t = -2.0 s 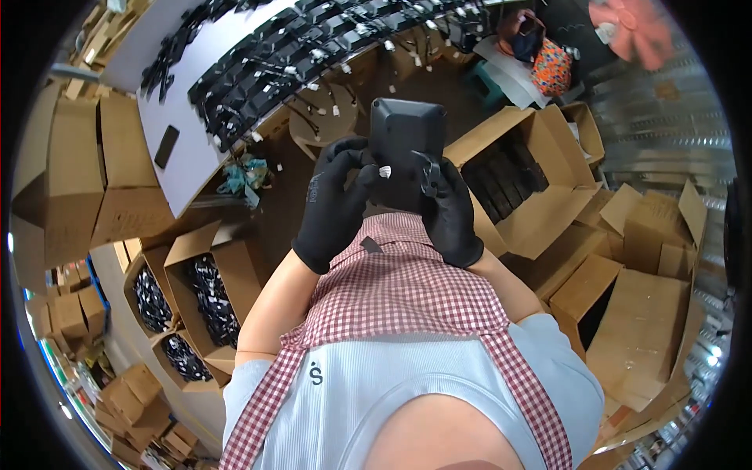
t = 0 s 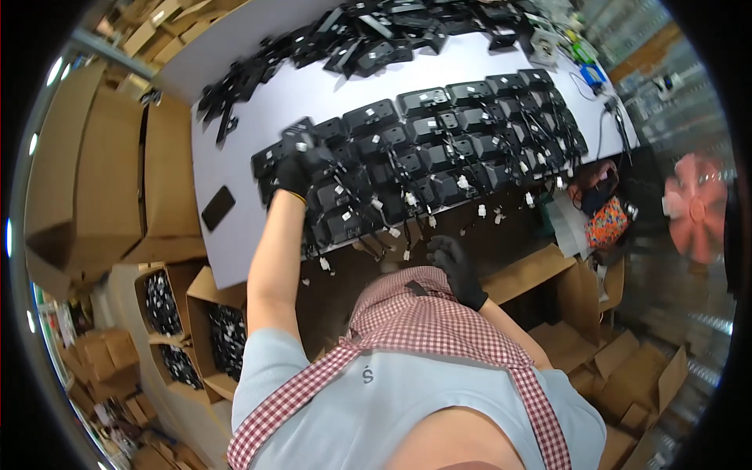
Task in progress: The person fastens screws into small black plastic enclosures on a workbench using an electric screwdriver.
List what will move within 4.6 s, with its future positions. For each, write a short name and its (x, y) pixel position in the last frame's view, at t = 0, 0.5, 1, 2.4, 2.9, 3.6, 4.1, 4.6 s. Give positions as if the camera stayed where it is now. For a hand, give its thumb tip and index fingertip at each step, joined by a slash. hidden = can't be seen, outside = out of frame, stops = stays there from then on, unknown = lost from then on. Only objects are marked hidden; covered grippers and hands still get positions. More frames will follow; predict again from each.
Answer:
black plastic enclosure: (303, 141) (321, 134) (329, 125) stops
black corded electric screwdriver: (622, 129) (622, 129) (622, 129) (619, 144) (619, 147) (612, 99) (610, 108) (603, 97)
left hand: (297, 145)/(305, 140) (313, 138)/(312, 134) (443, 159)/(440, 154) (419, 42)/(417, 31) (515, 78)/(509, 69) (618, 114)/(607, 125) (623, 161)/(597, 133) (688, 98)/(690, 79)
right hand: (435, 254)/(431, 240) (502, 222)/(494, 214) (595, 139)/(597, 135) (609, 125)/(613, 129) (611, 140)/(616, 133) (622, 89)/(607, 79) (612, 95)/(600, 88) (604, 86)/(593, 80)

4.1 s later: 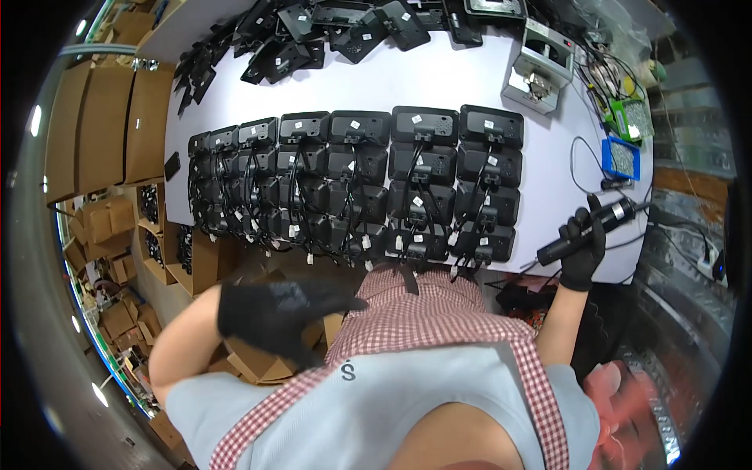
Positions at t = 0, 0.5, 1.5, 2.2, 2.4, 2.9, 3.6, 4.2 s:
black corded electric screwdriver: (586, 231) (576, 217) (598, 105) (576, 97) (573, 117) (568, 120) (579, 112) (580, 137)
left hand: (315, 367)/(365, 303) outside (510, 157)/(511, 120) (512, 144)/(512, 117) stops
right hand: (597, 221)/(589, 195) (585, 202)/(579, 178) (592, 84)/(604, 80) (556, 77)/(570, 68) (560, 96)/(575, 88) (554, 98)/(568, 92) (555, 90)/(563, 82) (568, 114)/(581, 101)

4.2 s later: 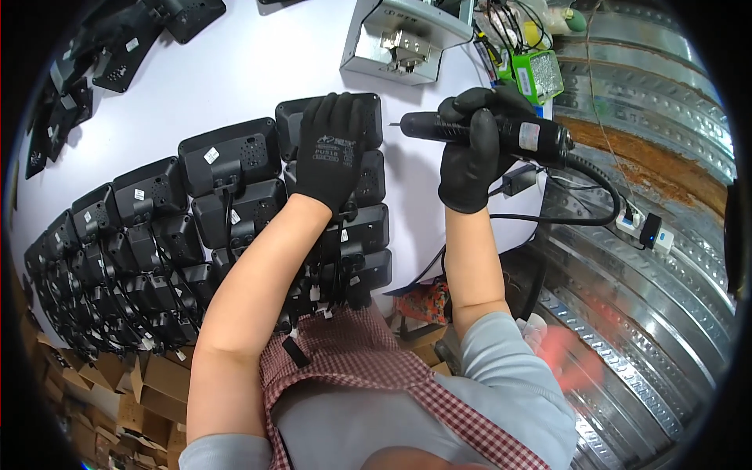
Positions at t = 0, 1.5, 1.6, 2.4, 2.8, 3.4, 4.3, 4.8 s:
black corded electric screwdriver: (485, 132) (505, 120) (514, 114) (467, 174) (435, 181) (477, 81) (454, 228) (447, 206)
left hand: (363, 138)/(360, 101) (362, 140)/(361, 100) (362, 140)/(362, 99) (365, 213)/(370, 167) (355, 197)/(362, 168) stops
right hand: (479, 111)/(501, 84) (477, 95)/(507, 76) (504, 91)/(537, 74) (452, 157)/(482, 132) (392, 159)/(410, 149) (442, 49)/(473, 30) (437, 215)/(459, 193) (410, 192)/(427, 173)

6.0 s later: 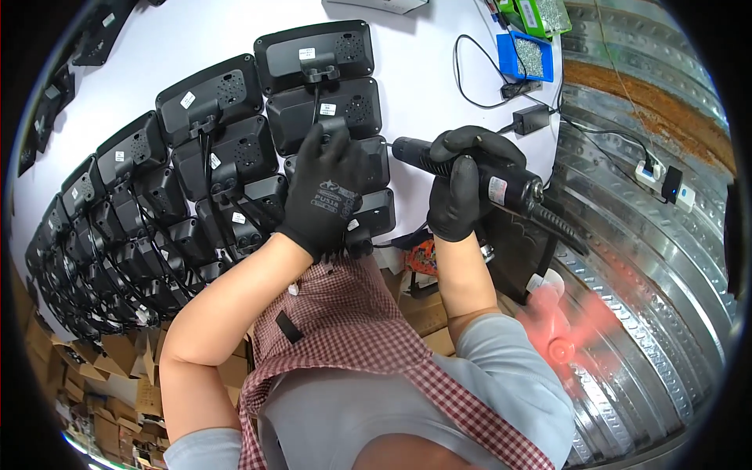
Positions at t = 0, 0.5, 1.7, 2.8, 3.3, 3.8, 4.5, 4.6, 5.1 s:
black corded electric screwdriver: (469, 172) (441, 185) (482, 182) (497, 157) outside (468, 259) (429, 250) (430, 234) outside
left hand: (353, 183)/(357, 156) (354, 172)/(356, 149) (370, 200)/(364, 149) (368, 199)/(360, 152) (373, 200)/(360, 151) (373, 249)/(378, 206) (370, 225)/(378, 198) stops
right hand: (459, 158)/(482, 132) (403, 175)/(431, 157) (480, 169)/(499, 140) (479, 141)/(492, 109) outside (467, 252)/(490, 231) (398, 231)/(415, 224) (399, 219)/(411, 207) outside

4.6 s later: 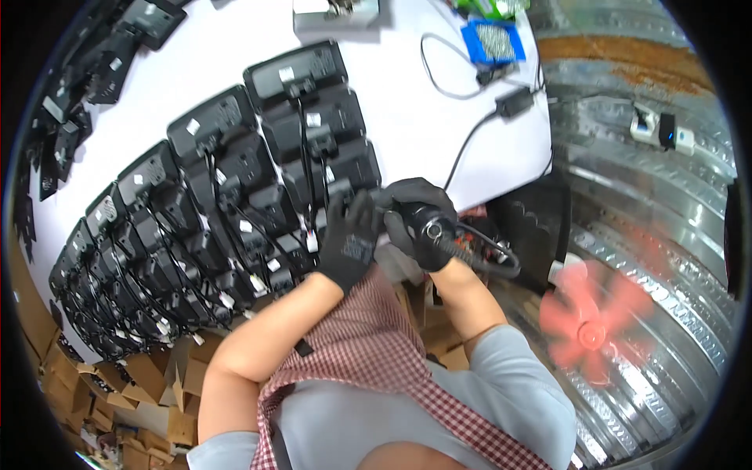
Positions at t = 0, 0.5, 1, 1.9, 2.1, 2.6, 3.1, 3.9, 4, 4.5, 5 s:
black corded electric screwdriver: (417, 216) outside (471, 207) (479, 219) (470, 262) (454, 264) (414, 274) outside outside (305, 10) (267, 40)
left hand: (374, 228)/(377, 202) (373, 232)/(375, 202) (368, 223)/(380, 199) (372, 226)/(376, 200) (368, 228)/(372, 198) (364, 231)/(372, 194) (369, 226)/(371, 198) (338, 99)/(315, 63) (341, 103)/(319, 65) (340, 100)/(329, 71) (336, 91)/(327, 71)
right hand: (387, 207)/(393, 192) outside (468, 192)/(481, 171) (483, 212)/(502, 188) (466, 259)/(485, 238) (447, 254)/(469, 243) (386, 280)/(390, 259) outside outside outside (240, 46)/(242, 27)

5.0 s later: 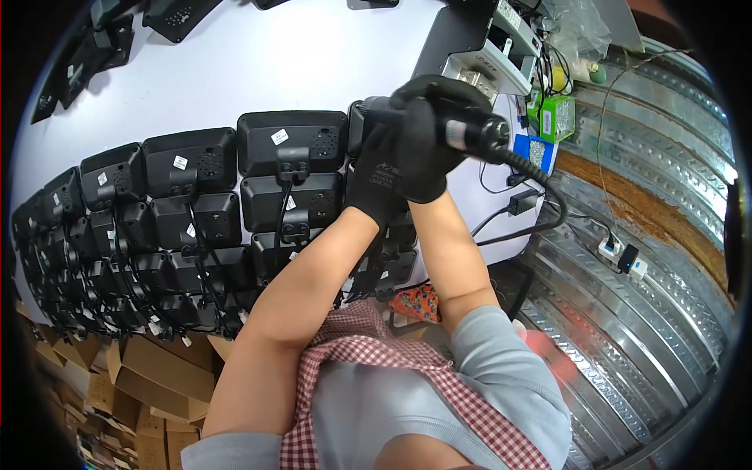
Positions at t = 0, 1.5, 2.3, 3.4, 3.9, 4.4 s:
black corded electric screwdriver: (435, 125) (437, 194) (547, 143) (421, 239) (393, 215) (537, 142)
left hand: (421, 163)/(417, 137) (424, 157)/(430, 132) (413, 167)/(416, 131) (435, 215)/(438, 201) (421, 198)/(424, 186) (417, 205)/(425, 182)
right hand: (400, 103)/(417, 88) (406, 181)/(430, 155) (560, 124)/(574, 119) (392, 215)/(411, 193) (352, 196)/(363, 179) (531, 114)/(551, 110)

